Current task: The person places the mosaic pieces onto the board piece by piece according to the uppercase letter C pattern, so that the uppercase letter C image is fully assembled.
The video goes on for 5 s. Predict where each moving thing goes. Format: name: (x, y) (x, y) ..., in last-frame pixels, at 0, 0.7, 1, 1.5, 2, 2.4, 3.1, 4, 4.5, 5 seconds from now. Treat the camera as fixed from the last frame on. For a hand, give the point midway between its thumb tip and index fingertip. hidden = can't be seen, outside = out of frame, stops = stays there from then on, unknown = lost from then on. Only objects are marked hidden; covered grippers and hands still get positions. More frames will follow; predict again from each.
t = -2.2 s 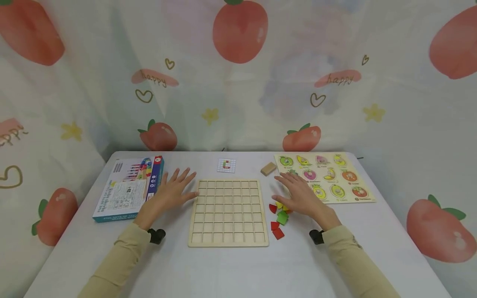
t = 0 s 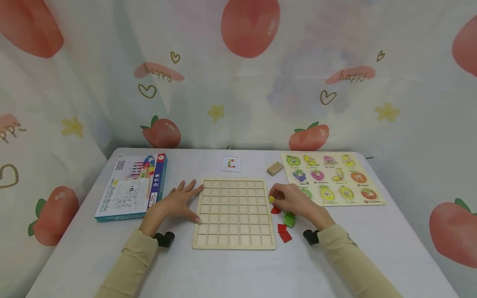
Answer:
yellow quarter-circle mosaic piece: (272, 199) (261, 198) (252, 196) (243, 196) (241, 190) stops
right hand: (279, 199) (268, 196) (259, 195) (250, 194) (249, 187) (250, 188) (260, 192) (285, 207) (296, 209) (296, 221)

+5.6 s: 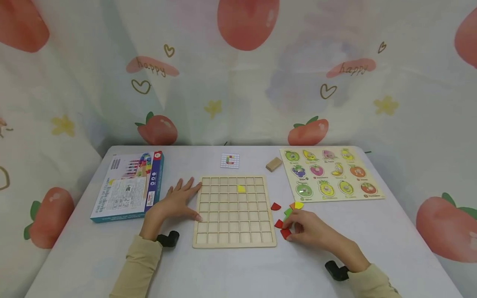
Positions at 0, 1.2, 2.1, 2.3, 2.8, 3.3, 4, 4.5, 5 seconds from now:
red square mosaic piece: (285, 233) (271, 218) (244, 192) (241, 190) (236, 187) (232, 188) stops
right hand: (291, 234) (276, 216) (252, 192) (250, 189) (245, 186) (242, 188) (252, 186) (269, 187) (288, 183)

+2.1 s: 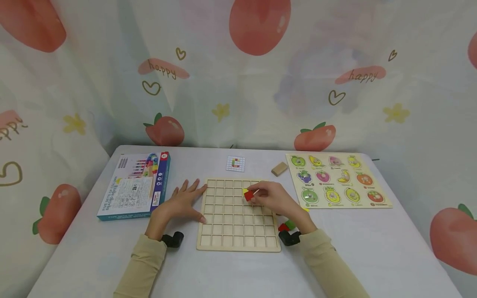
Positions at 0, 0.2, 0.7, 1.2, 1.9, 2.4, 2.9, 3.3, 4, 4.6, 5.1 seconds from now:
red square mosaic piece: (249, 195) (246, 193) (241, 190) (238, 191) stops
yellow quarter-circle mosaic piece: (306, 209) (306, 209) (306, 209) (306, 209) (306, 209) (306, 209) (306, 209) (306, 209) (304, 212) (304, 209) (292, 202)
right hand: (257, 195) (255, 192) (250, 189) (247, 191) (258, 189) (274, 191) (294, 188) (305, 190) (309, 206) (308, 211) (297, 203)

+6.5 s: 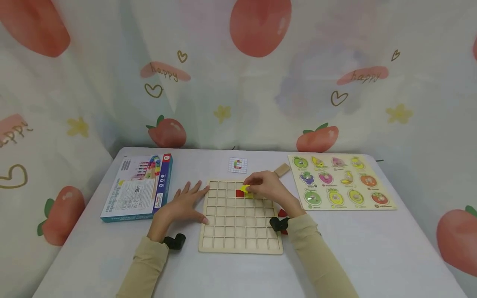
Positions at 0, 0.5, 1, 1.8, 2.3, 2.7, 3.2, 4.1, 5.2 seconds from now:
yellow quarter-circle mosaic piece: (244, 189) (235, 190) (231, 192) stops
right hand: (254, 187) (244, 187) (239, 190) (243, 186) (256, 190) (270, 196) (286, 207) (300, 226) (293, 221)

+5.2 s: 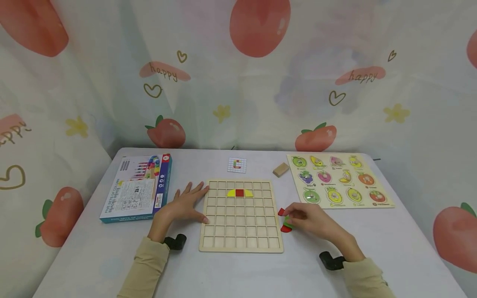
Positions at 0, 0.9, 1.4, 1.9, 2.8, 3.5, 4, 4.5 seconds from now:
green square mosaic piece: (288, 223) (257, 208) (244, 202) (234, 199) (230, 201) stops
right hand: (293, 219) (265, 207) (253, 202) (244, 198) (239, 200) (248, 200) (267, 206) (287, 214)

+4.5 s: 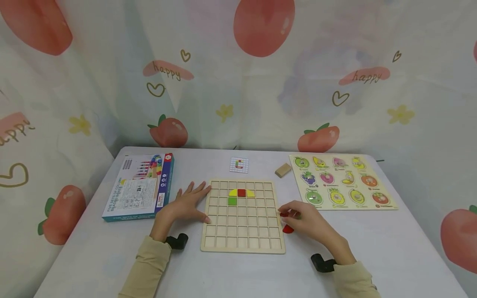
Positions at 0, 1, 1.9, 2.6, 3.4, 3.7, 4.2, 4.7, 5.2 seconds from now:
green square mosaic piece: hidden (298, 220) (300, 222) (300, 222) (293, 223) (283, 217) (267, 207) (249, 202) (238, 202)
right hand: (289, 215) (304, 218) (304, 223) (303, 223) (297, 216) (289, 212) (275, 206) (259, 202) (248, 204)

